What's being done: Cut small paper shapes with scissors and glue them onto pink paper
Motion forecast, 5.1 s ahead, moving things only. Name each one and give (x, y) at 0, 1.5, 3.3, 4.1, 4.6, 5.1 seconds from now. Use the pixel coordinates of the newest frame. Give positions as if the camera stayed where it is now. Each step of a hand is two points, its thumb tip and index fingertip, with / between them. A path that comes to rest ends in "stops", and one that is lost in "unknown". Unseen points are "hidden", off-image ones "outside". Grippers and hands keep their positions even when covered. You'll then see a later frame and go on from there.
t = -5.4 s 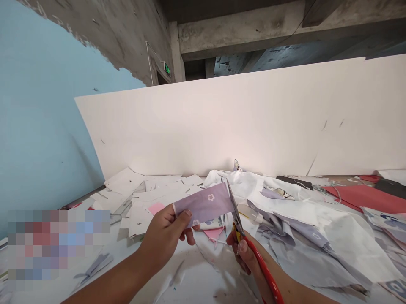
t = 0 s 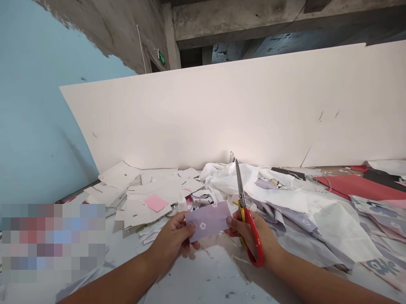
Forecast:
purple flower-patterned paper piece: (208, 221) (184, 178) (207, 171) (206, 168) (254, 241) (236, 208)
scissors with red and yellow handles: (244, 209) (241, 217) (247, 208) (242, 215) (242, 219) (242, 223)
left hand: (196, 223)/(197, 222) (173, 190)/(172, 190) (194, 177)/(194, 178) (193, 177)/(194, 178) (221, 216)/(227, 222) (211, 193)/(212, 192)
right hand: (226, 218)/(235, 222) (235, 216)/(223, 215) (241, 206)/(230, 216) (237, 215)/(227, 221) unknown

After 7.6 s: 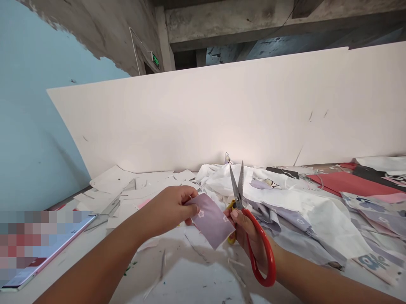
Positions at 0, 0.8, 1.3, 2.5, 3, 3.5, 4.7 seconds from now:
purple flower-patterned paper piece: (210, 220) (218, 203) (215, 202) (202, 176) (207, 183) stops
scissors with red and yellow handles: (242, 211) (246, 206) (250, 200) (237, 219) stops
left hand: (197, 207)/(199, 212) (203, 195)/(201, 204) (203, 204)/(205, 201) (191, 179)/(193, 183) (193, 185)/(196, 187) stops
right hand: (232, 209)/(227, 221) (231, 216)/(237, 216) (236, 208)/(243, 211) (234, 227)/(225, 233) unknown

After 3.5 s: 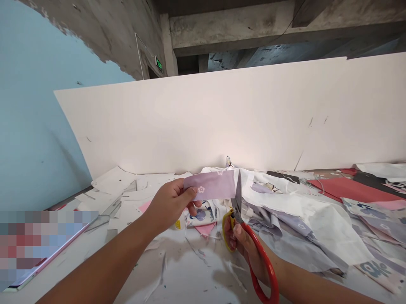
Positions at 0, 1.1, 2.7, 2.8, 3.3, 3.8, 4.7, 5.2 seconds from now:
purple flower-patterned paper piece: (209, 186) (208, 184) (207, 186) (207, 186) (205, 182) (197, 172) (203, 181) (205, 183)
left hand: (197, 187)/(199, 189) (197, 187)/(198, 189) (196, 188)/(197, 193) (197, 189)/(198, 193) (195, 184)/(195, 188) (187, 178)/(188, 182) (193, 184)/(192, 189) (193, 186)/(193, 189)
right hand: (236, 224)/(231, 237) (231, 219)/(236, 242) (237, 224)/(223, 231) (237, 224)/(224, 232) (237, 223)/(224, 231) (236, 227)/(225, 237) (237, 227)/(223, 236) (238, 226)/(223, 234)

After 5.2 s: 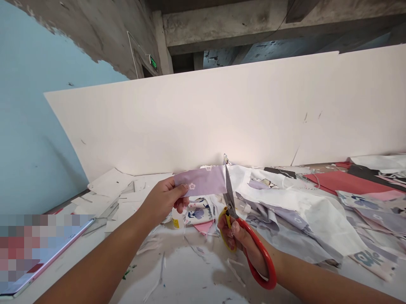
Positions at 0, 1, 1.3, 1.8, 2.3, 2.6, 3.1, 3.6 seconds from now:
purple flower-patterned paper piece: (200, 182) (205, 188) (206, 188) (205, 187) (206, 188) (206, 189) stops
scissors with red and yellow handles: (235, 218) (237, 215) (237, 214) (238, 214) (239, 213) stops
left hand: (189, 185)/(189, 188) (193, 190)/(194, 195) (195, 191)/(196, 193) (193, 190)/(194, 195) (194, 191)/(194, 198) (195, 193)/(191, 201) (196, 192)/(195, 200) (196, 193)/(195, 201)
right hand: (234, 223)/(220, 231) (234, 216)/(224, 229) (233, 212)/(230, 232) (232, 213)/(238, 239) (236, 212)/(228, 228) (235, 209)/(228, 226) (233, 210)/(241, 238) (235, 207)/(236, 228)

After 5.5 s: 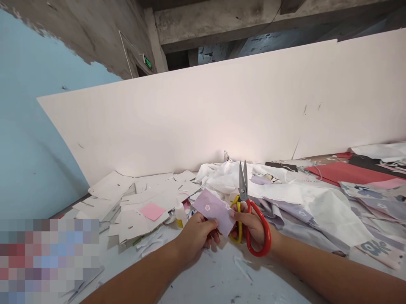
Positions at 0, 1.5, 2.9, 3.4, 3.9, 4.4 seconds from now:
purple flower-patterned paper piece: (215, 211) (204, 175) (218, 160) stops
left hand: (219, 219)/(218, 230) (207, 182)/(208, 190) (223, 172)/(220, 179) stops

